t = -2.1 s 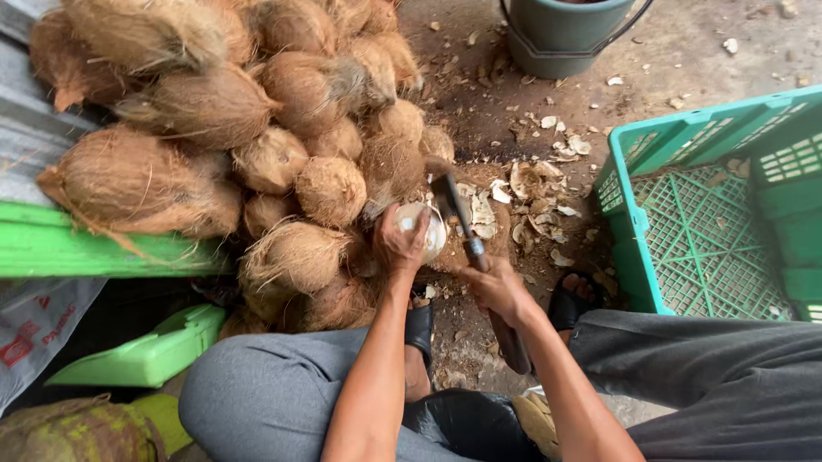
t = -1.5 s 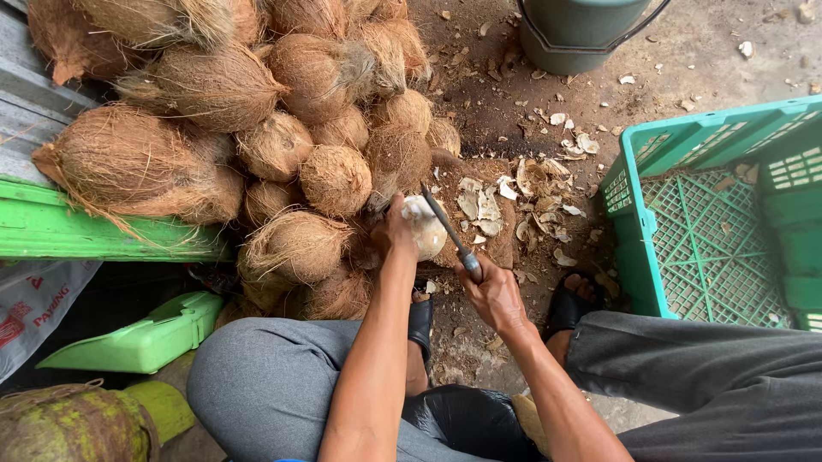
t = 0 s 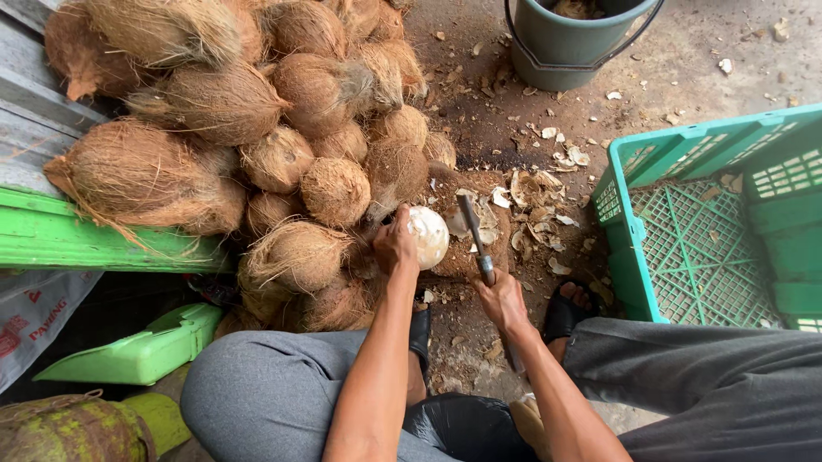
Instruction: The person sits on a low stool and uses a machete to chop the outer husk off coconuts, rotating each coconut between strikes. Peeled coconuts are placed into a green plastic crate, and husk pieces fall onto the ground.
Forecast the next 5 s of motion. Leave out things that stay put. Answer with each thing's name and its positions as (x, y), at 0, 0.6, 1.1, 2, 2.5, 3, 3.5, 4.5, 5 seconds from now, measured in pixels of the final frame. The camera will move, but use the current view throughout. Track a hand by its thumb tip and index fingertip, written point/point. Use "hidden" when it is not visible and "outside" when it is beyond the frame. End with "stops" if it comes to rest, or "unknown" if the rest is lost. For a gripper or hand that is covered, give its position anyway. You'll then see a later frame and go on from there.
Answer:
machete with wooden handle: (485, 266) (485, 261) (479, 255) (473, 265) (455, 269) (471, 262) (474, 267) (455, 267) (463, 266)
white peeled coconut: (421, 236) (402, 243) (409, 240) (418, 231) (420, 230) (415, 235) stops
left hand: (403, 205)/(405, 227) (397, 223)/(381, 216) (425, 249)/(395, 210) (400, 202)/(406, 208) (406, 201)/(402, 207) (392, 211)/(400, 223) (394, 209)/(398, 212) stops
right hand: (473, 272)/(481, 290) (469, 269)/(478, 282) (462, 267)/(478, 280) (460, 274)/(467, 283) (460, 278)/(459, 280) (473, 277)/(464, 284) (462, 276)/(464, 284) (453, 277)/(458, 287) (455, 272)/(467, 291)

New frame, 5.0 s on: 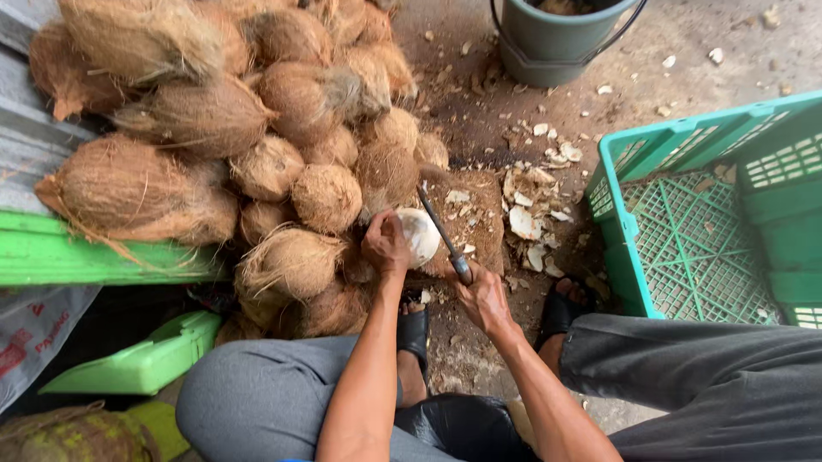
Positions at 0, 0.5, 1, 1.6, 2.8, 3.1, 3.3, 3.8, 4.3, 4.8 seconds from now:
machete with wooden handle: (460, 266) (455, 269) (479, 260) (469, 265) (463, 268) (457, 270) (452, 273) (450, 293) (458, 288) (471, 280)
white peeled coconut: (412, 237) (413, 239) (415, 241) (409, 239) (406, 238) (429, 192) (587, 199) (647, 288) (630, 207) (630, 207)
left hand: (395, 212)/(394, 212) (400, 219)/(395, 219) (407, 211)/(403, 210) (400, 210)/(397, 214) (428, 222)/(385, 207) (447, 186)/(398, 166) (619, 223)/(580, 159) (664, 328)/(684, 267) (441, 157)/(415, 116) (419, 198)/(386, 138)
right hand: (452, 272)/(465, 290) (457, 278)/(457, 286) (465, 268)/(463, 274) (455, 278)/(457, 287) (450, 282)/(462, 293) (444, 282)/(455, 295) (441, 288)/(452, 299) (436, 296)/(446, 309) (447, 300)/(455, 315) (456, 288)/(467, 305)

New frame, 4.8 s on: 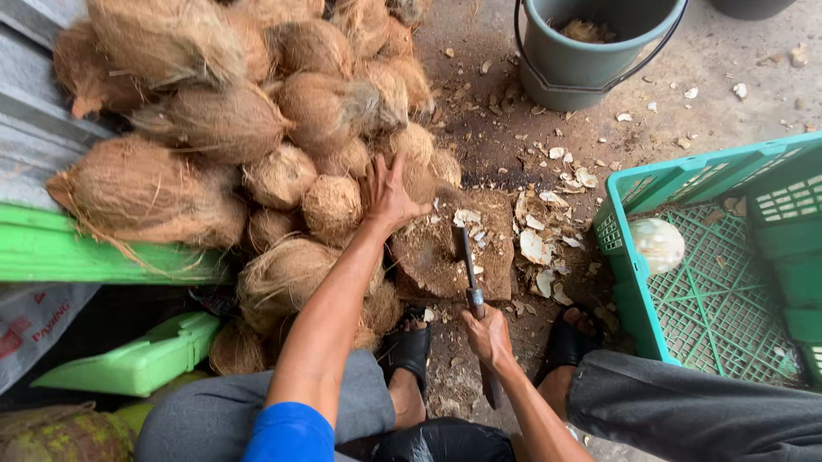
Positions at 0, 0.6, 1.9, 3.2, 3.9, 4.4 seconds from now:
machete with wooden handle: (475, 299) (481, 295) (581, 250) (496, 279) stops
brown husked coconut: (403, 187) (446, 197) (431, 238) (440, 244) stops
left hand: (428, 212)/(399, 150) (468, 214)/(433, 157) (419, 228)/(396, 227) (430, 239)/(411, 220) (428, 239)/(411, 226) (429, 240)/(412, 228)
right hand: (460, 306)/(470, 324) (465, 302)/(478, 320) (556, 259)/(555, 256) (481, 294)/(478, 302) (482, 291)/(479, 291) (486, 301)/(486, 304)

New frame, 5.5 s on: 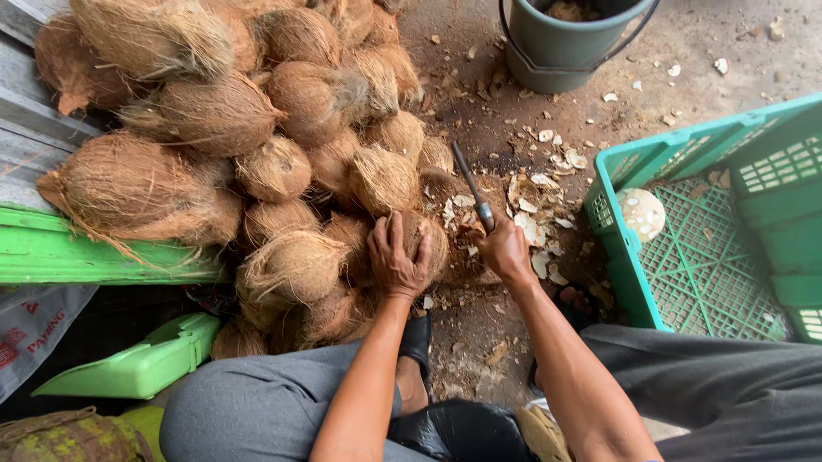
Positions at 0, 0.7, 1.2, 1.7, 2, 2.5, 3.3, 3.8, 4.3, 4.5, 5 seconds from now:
machete with wooden handle: (484, 214) outside (535, 237) (520, 248) (517, 249) (557, 235) (526, 240) (523, 237) (534, 247) (494, 270) (495, 268)
brown husked coconut: (417, 246) (419, 250) (421, 243) (425, 231) (426, 225) (435, 225) (430, 229) (434, 238) stops
left hand: (426, 237)/(395, 213) (433, 239)/(402, 216) (438, 238)/(406, 201) (426, 215)/(382, 207) (409, 209)/(375, 229) (423, 202)/(391, 215) (425, 205)/(390, 212) (428, 221)/(404, 205) (442, 217)/(413, 203) (439, 209)/(415, 203) (438, 211)/(419, 205)
right hand: (473, 236)/(483, 225) (591, 6)/outside (508, 244)/(510, 245) (501, 261)/(517, 258) (500, 266)/(511, 263) (525, 250)/(528, 258) (500, 252)/(504, 271) (498, 253)/(500, 268) (511, 252)/(521, 279) (479, 276)/(486, 286) (483, 281)/(482, 289)

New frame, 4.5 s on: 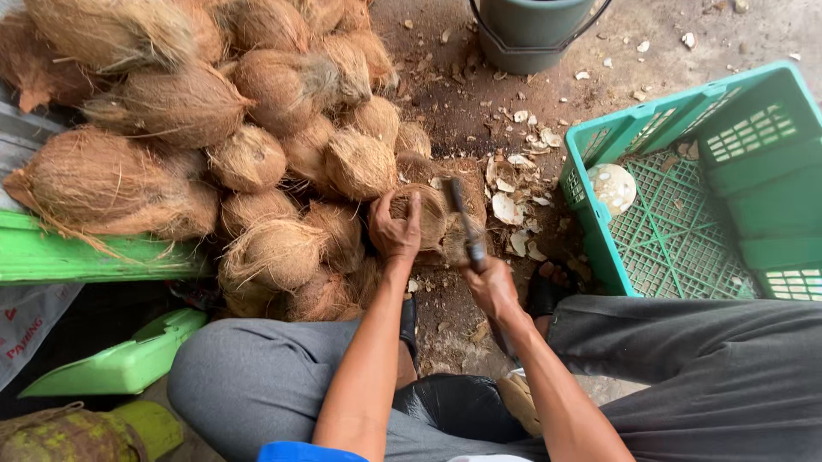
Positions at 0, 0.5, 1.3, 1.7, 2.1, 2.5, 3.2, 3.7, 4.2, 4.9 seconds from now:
machete with wooden handle: (475, 252) (477, 250) (498, 212) (466, 240) (463, 239) (463, 239) (463, 239) (464, 237) (504, 203) (463, 247)
brown husked coconut: (417, 218) (419, 220) (400, 227) (400, 230) (397, 229) (399, 222) (408, 213) (406, 215) (404, 212) (405, 220)
tuft of coconut husk: hidden hidden (427, 256) (427, 256) (427, 256) (415, 271) (503, 153) hidden hidden hidden
left hand: (419, 194)/(396, 190) (418, 196)/(401, 191) (381, 212)/(378, 204) (400, 218)/(378, 209) (386, 215)/(365, 202) (395, 202)/(376, 202) (440, 218)/(378, 182) (430, 222)/(378, 188) (425, 209)/(380, 192) (395, 193)/(375, 200)
right hand: (462, 258)/(469, 268) (466, 263)/(466, 271) (489, 222)/(505, 228) (465, 228)/(472, 218) (410, 274)/(438, 212) (425, 267)/(430, 262) (524, 193)/(507, 161) (465, 266)/(485, 239) (491, 233)/(494, 225) (459, 261)/(465, 265)

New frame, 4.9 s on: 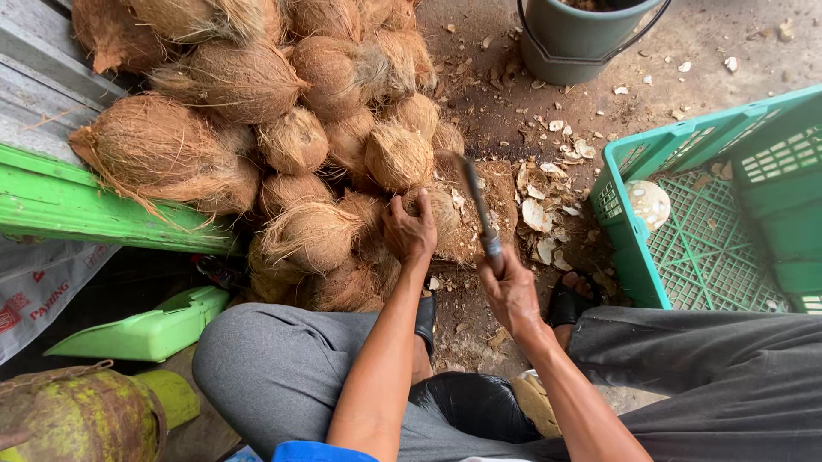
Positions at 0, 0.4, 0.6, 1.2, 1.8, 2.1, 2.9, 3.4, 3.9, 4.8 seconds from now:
machete with wooden handle: (492, 248) (489, 252) (483, 257) (540, 223) (499, 253) (499, 252) (500, 248) (513, 246) (523, 244) (489, 256)
left hand: (423, 191)/(402, 198) (423, 194)/(400, 197) (427, 195)/(397, 196) (453, 232)/(420, 178) (430, 192)/(401, 194) (434, 195)/(410, 193) (432, 183)/(435, 201) stops
right hand: (483, 263)/(489, 267) (483, 268)/(484, 273) (477, 272)/(484, 285) (519, 234)/(524, 253) (488, 267)/(500, 271) (489, 269)/(500, 275) (489, 263)/(495, 279) (491, 266)/(493, 278) (496, 259)/(494, 270) (482, 267)/(482, 280)

